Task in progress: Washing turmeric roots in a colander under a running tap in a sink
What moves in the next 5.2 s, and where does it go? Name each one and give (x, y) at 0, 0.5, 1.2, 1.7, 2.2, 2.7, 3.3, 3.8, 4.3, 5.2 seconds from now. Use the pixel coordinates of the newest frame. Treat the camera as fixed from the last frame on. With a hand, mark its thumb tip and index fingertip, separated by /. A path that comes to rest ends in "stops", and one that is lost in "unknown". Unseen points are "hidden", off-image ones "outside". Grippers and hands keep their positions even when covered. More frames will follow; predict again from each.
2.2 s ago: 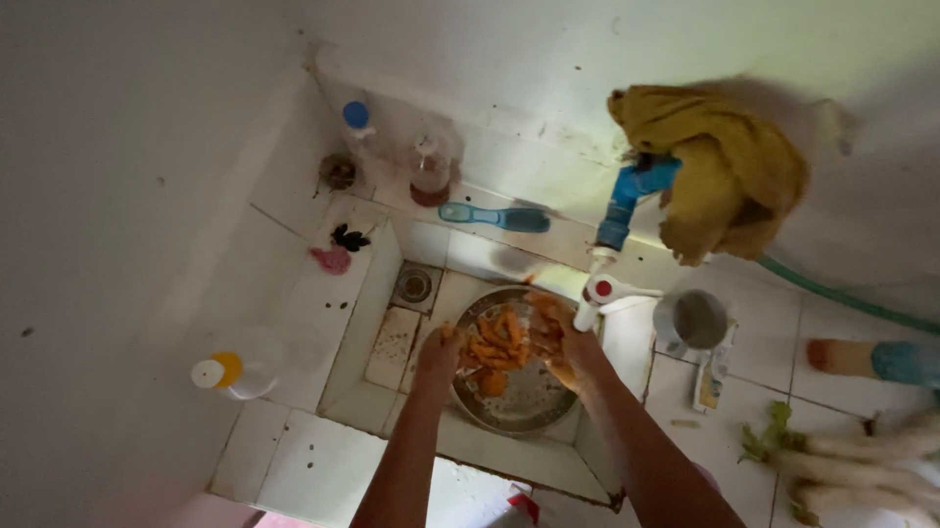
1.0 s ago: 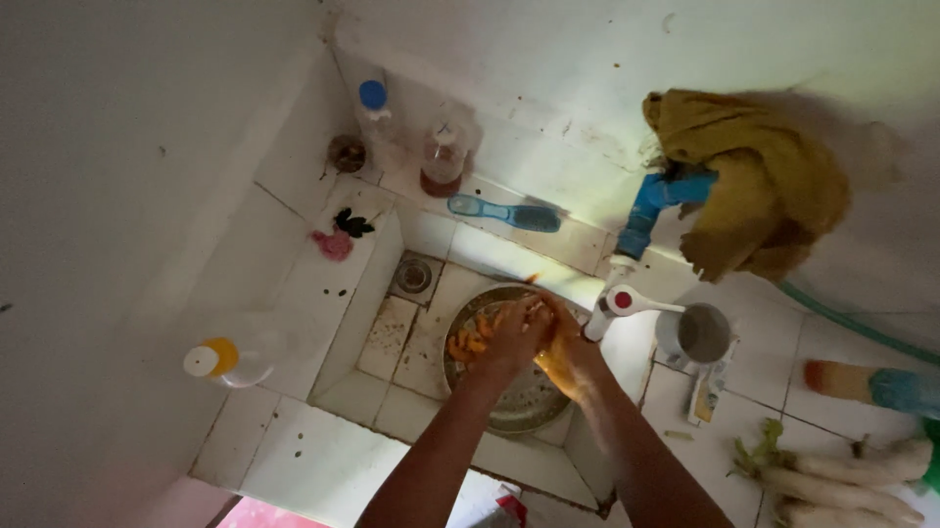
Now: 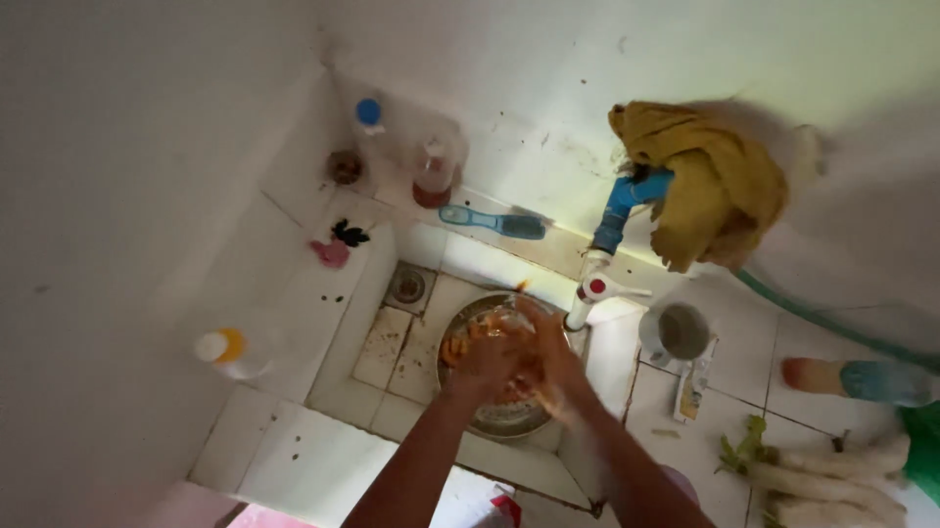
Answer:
left hand: (537, 358)/(534, 353) (500, 443)/(508, 430) outside/(571, 526) outside/(561, 503) (547, 520)/(534, 505) (530, 465)/(525, 489) outside/(584, 451) (553, 445)/(543, 440) (530, 422)/(535, 439) (505, 392)/(513, 357)
right hand: (545, 299)/(515, 299) outside/(461, 481) outside outside outside (489, 520)/(494, 526) (494, 514)/(502, 484) (489, 494)/(501, 476) (595, 463)/(577, 513) (491, 424)/(494, 422)

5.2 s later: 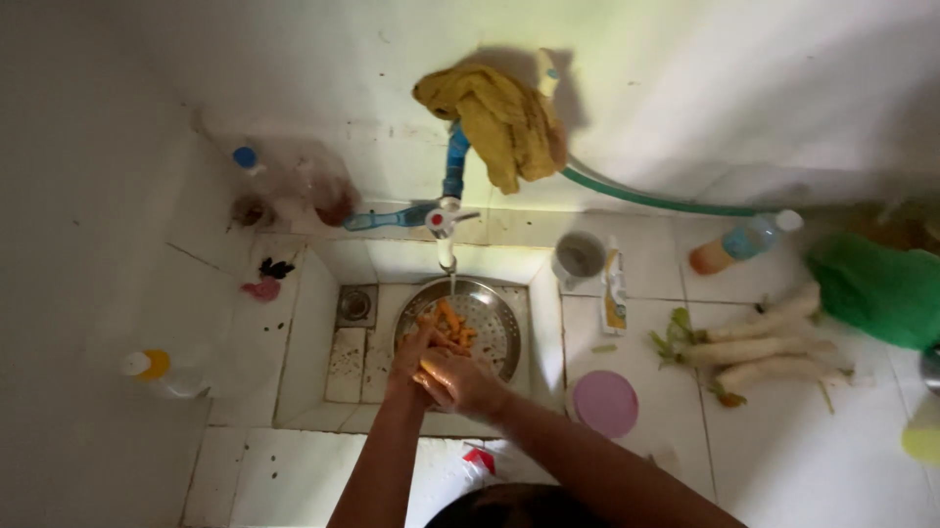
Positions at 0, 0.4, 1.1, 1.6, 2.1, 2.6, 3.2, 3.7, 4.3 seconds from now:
round steel colander: (460, 337) (451, 343) (470, 352) (455, 341) (458, 323) (461, 313) (502, 296) (479, 306) (585, 331)
pile of orange turmeric roots: (446, 331) (432, 339) (443, 340) (454, 323) (462, 329) (478, 318) (507, 302) (491, 314) (589, 338)
left hand: (442, 358)/(451, 330) (395, 369)/(398, 379) (392, 350)/(398, 352) (470, 304)/(438, 264) (458, 265)/(465, 270) (488, 299)/(454, 255) (454, 273)/(459, 268) (474, 244)/(450, 188) (429, 328)/(438, 285)
right hand: (412, 374)/(417, 373) (449, 273)/(441, 282) (493, 289)/(502, 275) (514, 311)/(513, 333) (529, 310)/(518, 328) (532, 311)/(522, 326) (576, 322)/(561, 325) (564, 340)/(549, 342) (649, 399)/(644, 408)

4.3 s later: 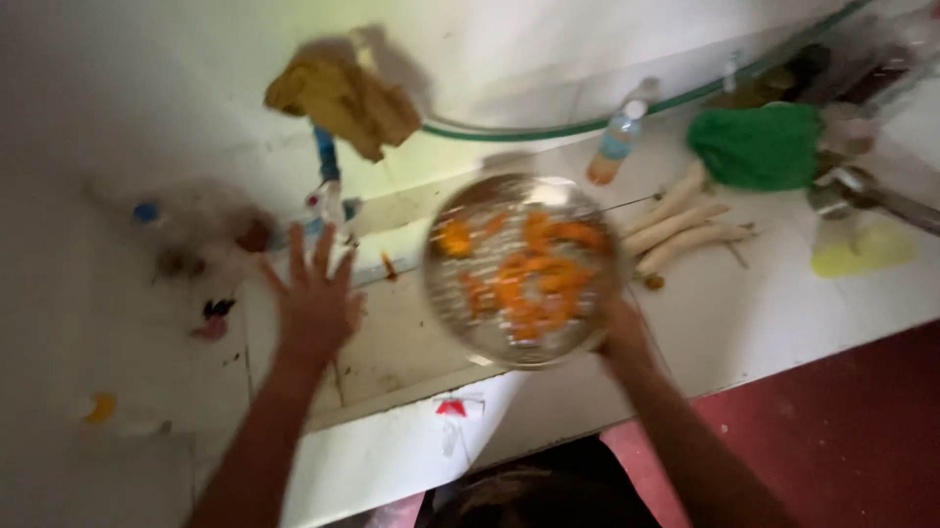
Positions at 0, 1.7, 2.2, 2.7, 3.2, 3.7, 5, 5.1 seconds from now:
round steel colander: (521, 270) (698, 319) stops
left hand: (359, 302)/(351, 261) outside outside (399, 424)/(366, 397) (349, 376)/(342, 360) (365, 367)/(350, 358) (336, 456)/(321, 428) (307, 502)/(295, 464)
right hand: (581, 303)/(582, 313) (632, 371)/(608, 358) unknown

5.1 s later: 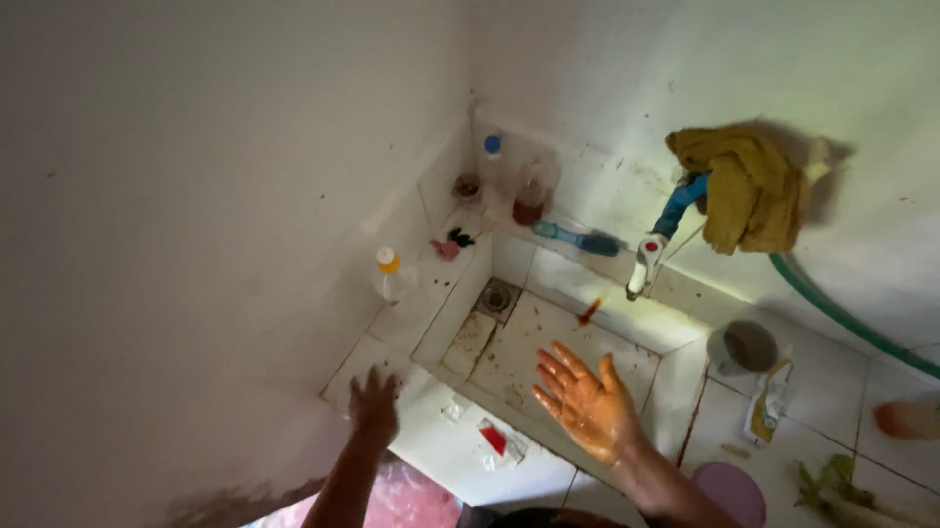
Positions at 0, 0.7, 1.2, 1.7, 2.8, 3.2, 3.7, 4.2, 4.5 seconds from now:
left hand: (383, 406)/(397, 372) (545, 350)/(544, 333) (554, 337)/(545, 328) (553, 335)/(556, 350) (612, 338)/(601, 323) (592, 406)/(607, 348) (553, 370)/(558, 346) (570, 365)/(573, 363) (565, 368)/(571, 353)
right hand: (608, 351)/(553, 343) (597, 331)/(533, 321) (616, 333)/(552, 321) (617, 341)/(548, 327) (575, 334)/(553, 321) (596, 316)/(572, 312) (558, 334)/(555, 328) (564, 348)/(561, 338) (559, 363)/(569, 373)

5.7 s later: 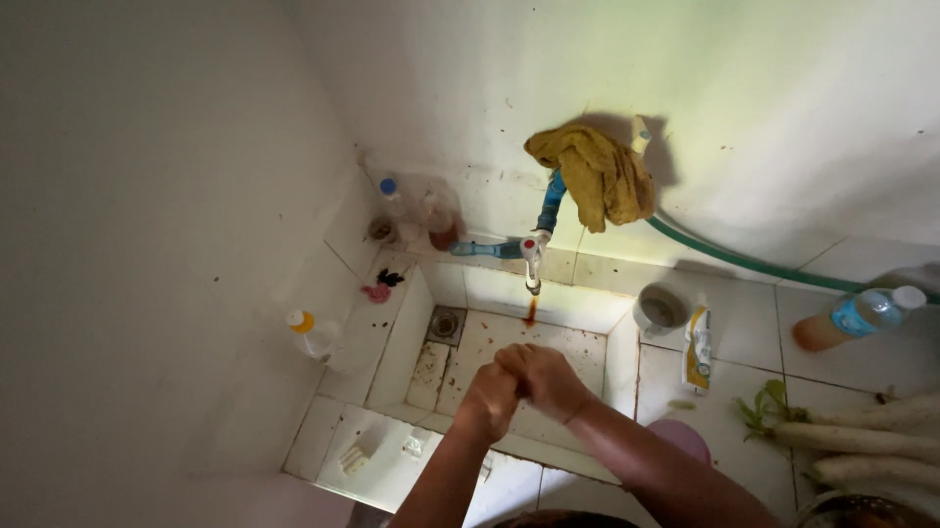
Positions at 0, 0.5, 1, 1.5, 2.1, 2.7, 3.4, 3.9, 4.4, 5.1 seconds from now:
left hand: (515, 384)/(521, 388) (564, 377)/(525, 327) (600, 386)/(567, 344) (556, 384)/(554, 379) (587, 388)/(583, 386) (596, 381)/(576, 369) (577, 376)/(545, 344) (534, 362)/(531, 344) (504, 342)/(517, 339) (551, 408)/(546, 354)
right hand: (505, 370)/(503, 368) (509, 371)/(500, 338) (522, 393)/(527, 378) (514, 399)/(534, 413) (594, 332)/(570, 379) (599, 323)/(583, 375) (546, 363)/(528, 330) (493, 387)/(488, 358) (500, 385)/(495, 374) (544, 332)/(491, 374)

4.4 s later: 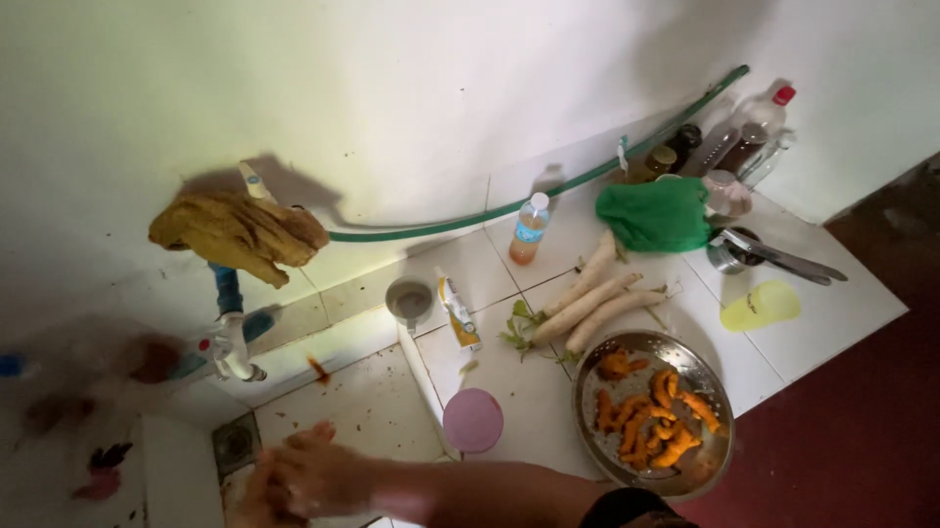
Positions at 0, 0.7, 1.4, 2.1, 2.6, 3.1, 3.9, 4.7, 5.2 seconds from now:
white tap handle with red dot: (216, 349) (216, 349) (216, 349) (256, 343) (255, 330) stops
left hand: (260, 448)/(283, 428) (358, 464)/(322, 420) (309, 396)/(317, 412) (316, 355)/(323, 346) (326, 360)/(301, 353) (298, 362)/(280, 367) (337, 353)/(317, 348) (315, 352)/(313, 354) (295, 361)/(300, 365)
right hand: (278, 495)/(265, 490) (305, 403)/(273, 484) (235, 395)/(243, 345) (295, 322)/(287, 314) (285, 354)/(280, 360) (198, 388)/(227, 410) (302, 357)/(297, 355) (304, 404)/(303, 404) (306, 376)/(287, 367)

